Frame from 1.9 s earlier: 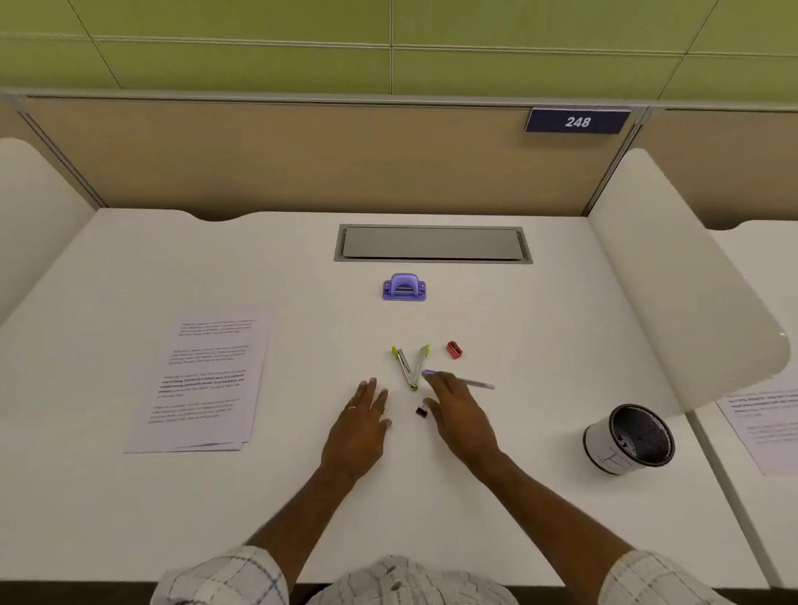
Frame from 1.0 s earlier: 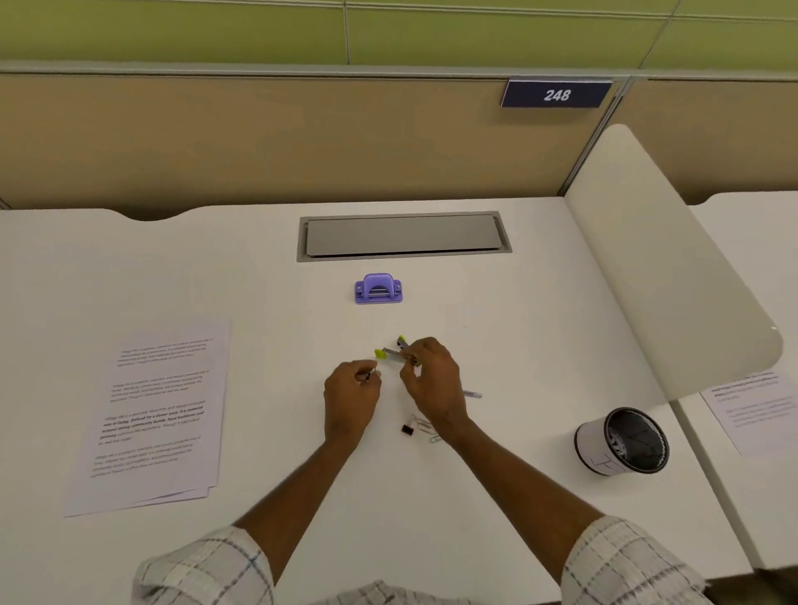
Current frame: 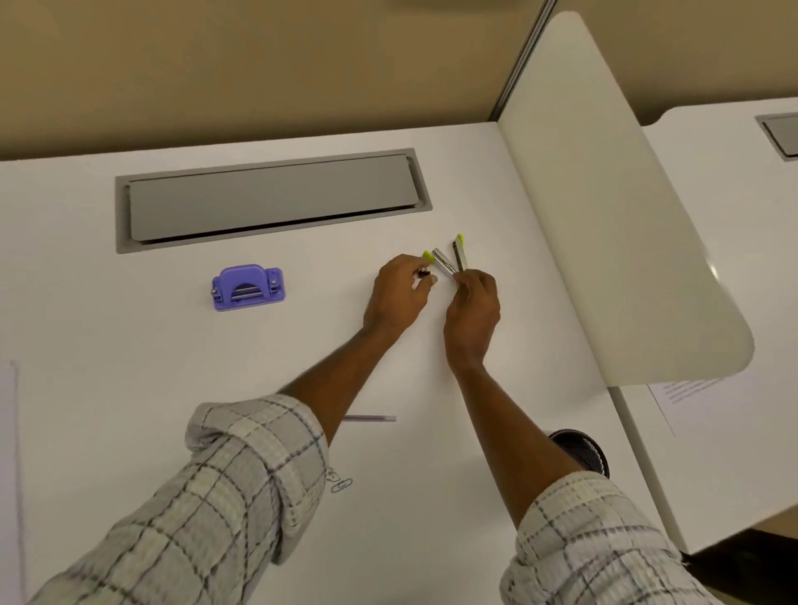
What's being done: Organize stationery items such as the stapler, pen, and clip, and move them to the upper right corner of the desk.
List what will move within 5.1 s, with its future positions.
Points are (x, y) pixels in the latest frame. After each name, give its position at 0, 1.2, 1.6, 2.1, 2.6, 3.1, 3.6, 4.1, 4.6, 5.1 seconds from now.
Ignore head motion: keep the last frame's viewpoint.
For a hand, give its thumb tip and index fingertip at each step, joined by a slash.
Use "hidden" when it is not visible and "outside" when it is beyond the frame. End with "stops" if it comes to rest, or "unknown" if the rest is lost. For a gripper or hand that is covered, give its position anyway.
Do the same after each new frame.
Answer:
red pencil sharpener: hidden (319, 384) (359, 324) (399, 286) stops
purple pen: (358, 418) (364, 405) (426, 326) (452, 296) stops
black binder clip: (301, 482) (301, 482) (301, 482) (301, 482) (301, 482) (298, 484) (267, 474) (308, 429) (346, 388) (380, 351)
blue paper clip: (342, 484) (342, 484) (342, 484) (342, 484) (342, 484) (339, 485) (360, 459) (392, 418) (421, 380) (448, 346)
blue paper clip: (330, 472) (330, 472) (330, 472) (330, 472) (330, 472) (330, 472) (330, 472) (330, 472) (328, 464) (386, 377)
silver paper clip: (330, 478) (330, 478) (330, 478) (330, 478) (330, 478) (330, 478) (330, 478) (329, 483) (375, 423) (416, 368)
left hand: (431, 277)/(426, 262) (308, 392)/(315, 374) (352, 330)/(354, 313) (394, 289)/(396, 270) (337, 389)/(350, 363) (294, 501)/(301, 480) (249, 481)/(261, 478) (281, 460)/(291, 462) (331, 468)/(326, 469) (386, 343)/(397, 341)
right hand: (469, 287)/(458, 278) (397, 423)/(381, 405) (448, 344)/(437, 331) (476, 315)/(465, 296) (387, 413)/(382, 390) (345, 500)/(344, 492) (365, 477)/(358, 471) (332, 494)/(339, 494) (385, 467)/(382, 463) (457, 346)/(443, 338)

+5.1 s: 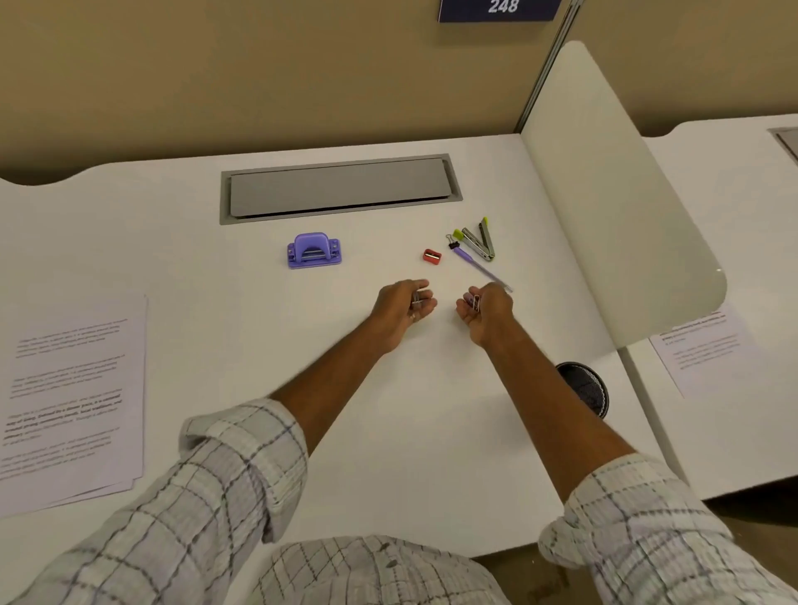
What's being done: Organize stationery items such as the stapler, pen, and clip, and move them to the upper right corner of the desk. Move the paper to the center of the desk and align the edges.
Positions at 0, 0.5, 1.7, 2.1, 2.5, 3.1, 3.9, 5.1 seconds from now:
black binder clip: (416, 301) (458, 274) stops
blue paper clip: (473, 302) (481, 271) hidden hidden hidden hidden hidden hidden
blue paper clip: (421, 324) (464, 269) (478, 273) stops
silver paper clip: (446, 320) (479, 282) stops
stack of printed paper: (65, 399) (65, 399) (65, 399) (65, 399) (65, 399) (65, 399) (85, 399) (97, 384)
left hand: (422, 289)/(430, 290) (443, 243)/(459, 252) (325, 324)/(299, 294) (196, 379)/(162, 346) (54, 433)/(17, 399) (27, 485)/outside (43, 495)/(15, 457) outside
right hand: (480, 297)/(468, 291) (493, 266)/(486, 265) (356, 322)/(388, 288) (244, 365)/(278, 320) (103, 417)/(149, 361) (93, 437)/(139, 396) (93, 394)/(106, 396) (121, 401)/(138, 381)

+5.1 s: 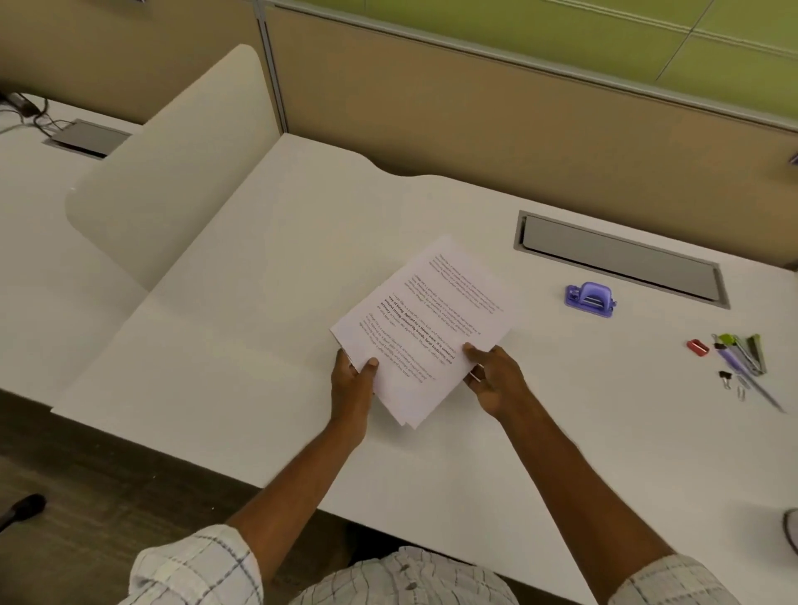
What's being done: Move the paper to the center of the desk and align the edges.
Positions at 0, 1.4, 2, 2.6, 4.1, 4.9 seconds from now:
stack of printed paper: (424, 329) (583, 392) (590, 358) (584, 352) (580, 346) (578, 348)
left hand: (375, 363)/(362, 339) (521, 371)/(520, 366) (535, 330)/(533, 330) (530, 322)/(526, 323) (526, 307)/(521, 302) (526, 305)/(519, 301)
right hand: (462, 351)/(467, 341) (663, 389)/(652, 383) (667, 368)/(666, 365) (659, 365)/(659, 361) (658, 344)/(660, 344) (657, 342)/(660, 341)

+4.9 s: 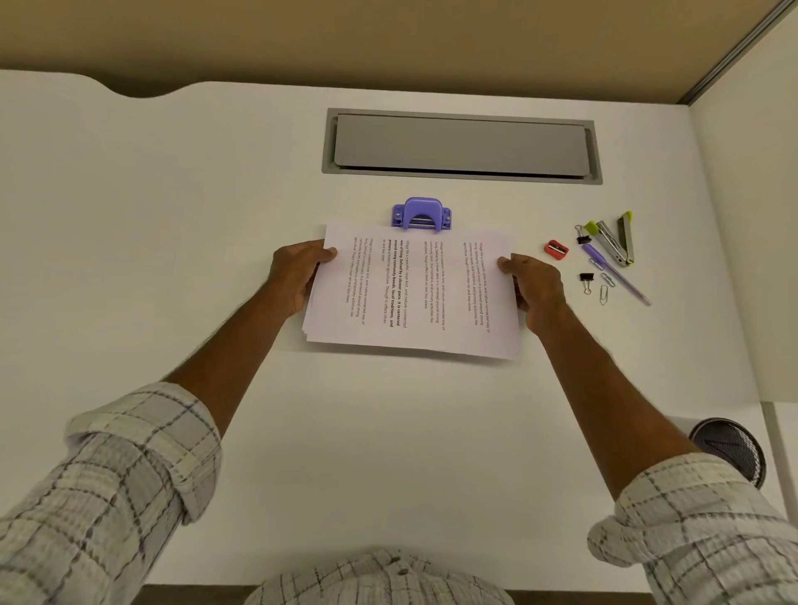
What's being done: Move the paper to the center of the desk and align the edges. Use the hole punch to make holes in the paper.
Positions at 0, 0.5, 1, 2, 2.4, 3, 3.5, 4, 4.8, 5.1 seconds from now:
left hand: (334, 254)/(334, 247) (334, 250)/(332, 243) (337, 241)/(321, 229) (434, 354)/(432, 293) (430, 347)/(428, 290) (428, 314)/(412, 262) (419, 317)/(403, 260) (427, 314)/(420, 265) stops
right hand: (499, 261)/(503, 258) (502, 258)/(501, 257) (501, 255)/(507, 251) (429, 205)/(427, 187) (422, 212)/(419, 195) (419, 205)/(418, 195) (421, 209)/(419, 198) (419, 210)/(417, 199) (423, 210)/(420, 203) (425, 209)/(430, 199)

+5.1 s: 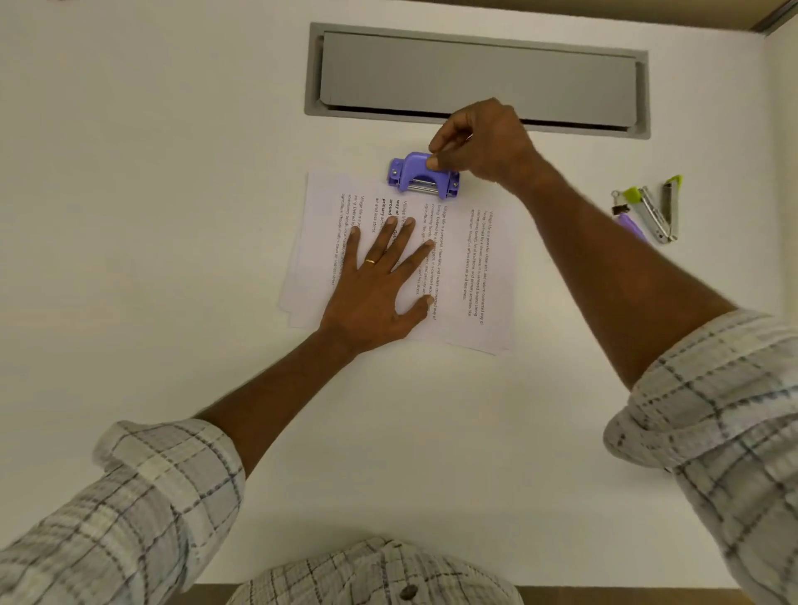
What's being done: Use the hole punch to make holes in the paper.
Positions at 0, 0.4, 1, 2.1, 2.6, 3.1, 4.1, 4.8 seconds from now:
stack of printed paper: (403, 262) (408, 267) (402, 268) (394, 290) (395, 316) (396, 358) (434, 287) (433, 295)
left hand: (430, 294)/(425, 237) (349, 243)/(321, 209) (309, 241)/(282, 223) (293, 257)/(267, 240) (314, 270)/(264, 231) (404, 284)/(394, 245) (338, 259)/(348, 238) (319, 277)/(326, 252)
right hand: (433, 166)/(440, 153) (517, 224)/(533, 221) (501, 261)/(516, 256) (492, 291)/(494, 280) (493, 313)/(489, 297) (499, 315)/(494, 299) (596, 277)/(518, 249) (536, 311)/(533, 272)

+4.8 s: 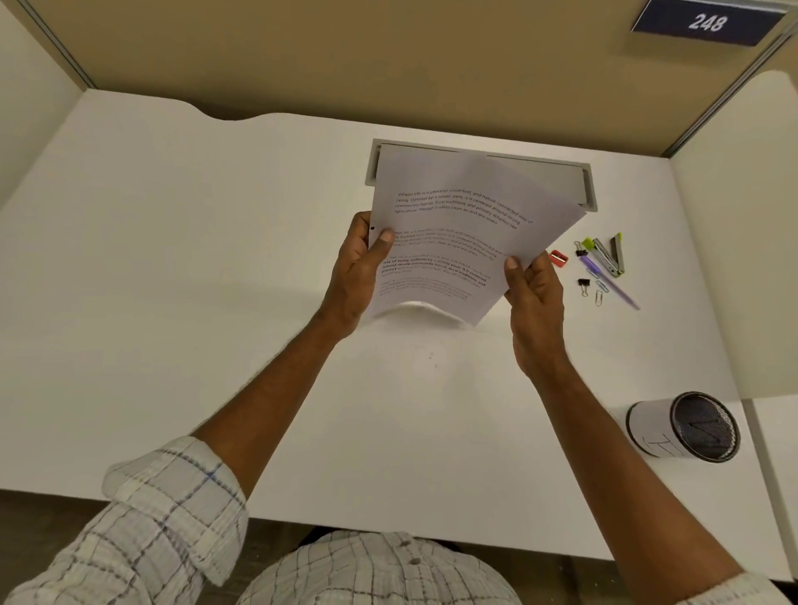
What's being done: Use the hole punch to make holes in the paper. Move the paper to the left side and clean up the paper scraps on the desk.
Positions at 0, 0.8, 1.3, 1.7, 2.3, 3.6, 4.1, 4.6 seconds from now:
stack of printed paper: (451, 243) (403, 231) (306, 283) (249, 296) (240, 294) stops
left hand: (388, 231)/(393, 219) (335, 220)/(336, 211) (254, 255)/(252, 249) (206, 264)/(201, 260) (307, 284)/(305, 259) (348, 314)/(338, 283) (347, 314)/(337, 282) (345, 312)/(326, 282)
right hand: (512, 261)/(509, 239) (468, 268)/(462, 261) (377, 358)/(376, 343) (398, 398)/(392, 380) (405, 358)/(446, 324) (389, 281)/(407, 252) (381, 276)/(399, 246) (335, 277)/(331, 252)

